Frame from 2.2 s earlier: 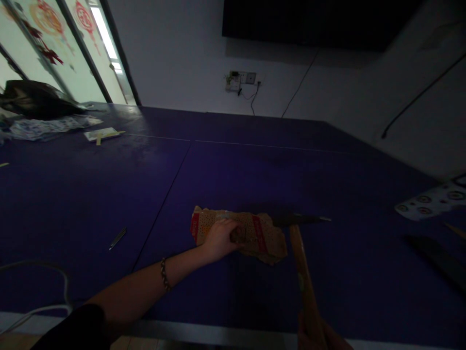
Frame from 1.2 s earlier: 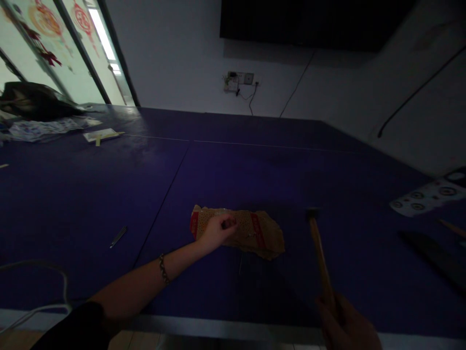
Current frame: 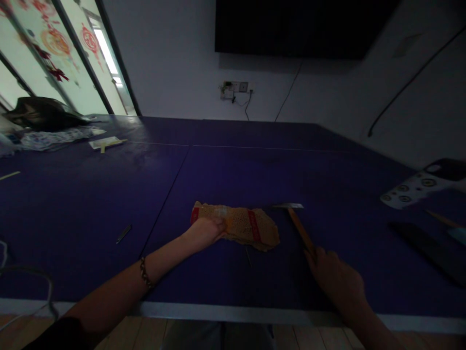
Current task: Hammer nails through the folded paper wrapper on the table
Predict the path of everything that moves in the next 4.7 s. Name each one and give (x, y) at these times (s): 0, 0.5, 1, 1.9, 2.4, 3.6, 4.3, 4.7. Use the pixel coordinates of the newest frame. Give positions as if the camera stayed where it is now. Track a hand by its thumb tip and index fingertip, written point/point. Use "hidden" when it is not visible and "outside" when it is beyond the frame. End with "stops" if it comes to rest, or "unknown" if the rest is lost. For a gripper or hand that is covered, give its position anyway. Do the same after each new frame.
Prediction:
wooden-handled hammer: (307, 243) (317, 257) stops
folded brown paper wrapper with red stripes: (235, 225) (235, 225) (237, 223) (238, 221) (236, 219) (237, 223) (238, 224) (239, 215)
left hand: (224, 234)/(223, 233) (223, 231)/(222, 235) (228, 240)/(232, 222) (226, 227)/(228, 225) (229, 230)/(227, 231) (234, 240)/(231, 240) (231, 238)/(230, 239) (225, 215)/(221, 216)
right hand: (309, 252)/(318, 262) (252, 260)/(246, 257) (258, 270)/(252, 270) (243, 259)/(234, 251) (246, 222)/(254, 218) (272, 247)/(266, 249) (272, 254)/(265, 251) (262, 251)/(260, 235)

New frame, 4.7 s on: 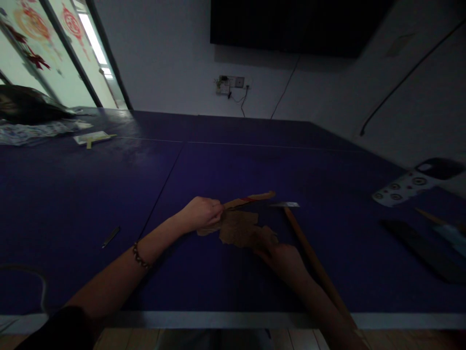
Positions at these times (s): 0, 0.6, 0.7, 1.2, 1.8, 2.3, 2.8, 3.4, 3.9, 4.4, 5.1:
folded brown paper wrapper with red stripes: (235, 215) (231, 205) (231, 205) (230, 203) (232, 216) (228, 222) (225, 220) (226, 225) (227, 226) (227, 227) (231, 229)
left hand: (221, 215)/(216, 216) (216, 208)/(214, 208) (216, 209)/(214, 209) (215, 210)/(214, 209) (223, 229)/(223, 227) (221, 240)/(220, 237) (218, 233)/(219, 230) (217, 243)/(219, 237) (219, 245)/(217, 239) (218, 241)/(221, 231) (214, 226)/(216, 217)
right hand: (258, 251)/(256, 234) (244, 230)/(234, 225) (236, 230)/(229, 226) (228, 214)/(225, 210) (250, 232)/(246, 232) (260, 244)/(255, 235) (246, 254)/(242, 247) (247, 242)/(241, 235) (246, 245)/(239, 238) (245, 243)/(239, 237) (257, 237)/(249, 229)

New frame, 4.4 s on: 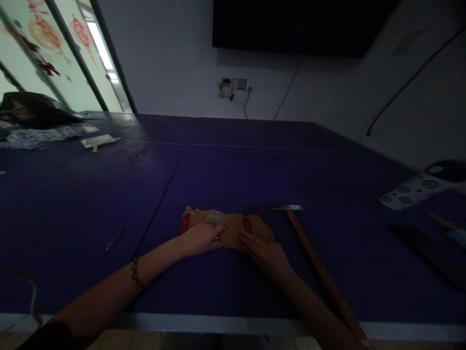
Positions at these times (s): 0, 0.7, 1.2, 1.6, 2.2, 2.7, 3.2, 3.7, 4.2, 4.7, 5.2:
dark metal nail: hidden hidden (210, 273) (209, 267) (145, 246) (132, 236) (129, 239) (127, 243) stops
thin silver nail: hidden hidden hidden hidden (203, 270) (196, 266) (191, 263) (184, 257) (178, 251) (172, 245) (172, 245)
thin silver nail: hidden hidden hidden (221, 265) (208, 248) (205, 254) (211, 258) (217, 263) (224, 267) (223, 279) (224, 243)
left hand: (219, 244)/(223, 234) (216, 229)/(218, 220) (220, 279)/(217, 283) (217, 272)/(212, 282) (149, 248)/(150, 252) (131, 242)/(132, 245) (136, 243)/(135, 242) (179, 258)/(177, 266) (178, 246)/(180, 247) (223, 285)/(220, 288) (230, 248)/(233, 257)
right hand: (247, 246)/(240, 240) (259, 241)/(251, 232) (235, 275)/(225, 271) (223, 255)/(222, 248) (202, 247)/(201, 252) (201, 259)/(203, 280) (195, 269)/(194, 279) (205, 260)/(201, 280) (221, 272)/(214, 270) (219, 288)/(221, 291) (246, 253)/(242, 244)

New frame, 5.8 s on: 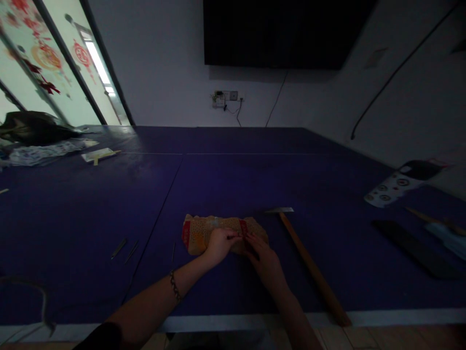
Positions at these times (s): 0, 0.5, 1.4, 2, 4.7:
wooden-handled hammer: (307, 262) (307, 262) (307, 262) (307, 262) (284, 247)
left hand: (241, 239)/(241, 244) (241, 240)/(241, 244) (244, 240)/(245, 242) (243, 240)/(244, 242) (243, 243)/(244, 235)
right hand: (248, 252)/(243, 238) (248, 253)/(244, 239) (248, 252)/(243, 239) (259, 249)/(255, 238) (278, 280)/(278, 274)

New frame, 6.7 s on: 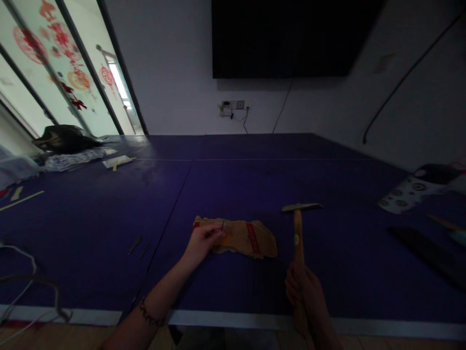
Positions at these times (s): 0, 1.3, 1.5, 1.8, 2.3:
thin silver nail: (223, 227) (246, 240) stops
left hand: (222, 233)/(225, 231) (245, 242)/(246, 243) stops

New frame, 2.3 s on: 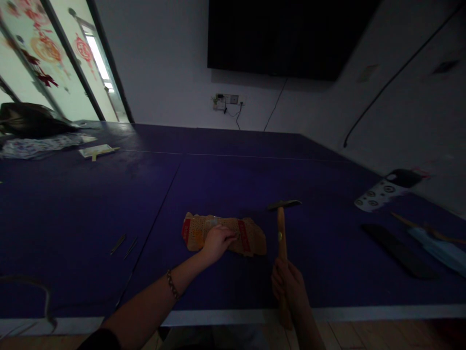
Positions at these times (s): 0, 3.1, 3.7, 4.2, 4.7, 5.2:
wooden-handled hammer: (282, 252) (279, 263) (281, 255) (276, 253) stops
left hand: (236, 240)/(236, 241) (236, 241)/(236, 240) (224, 242)/(227, 228) (150, 260)/(146, 248) (147, 258)/(149, 248) (145, 255)/(153, 251)
right hand: (277, 259)/(278, 273) (276, 299)/(270, 294) (274, 265)/(275, 272) (268, 267)/(269, 271) stops

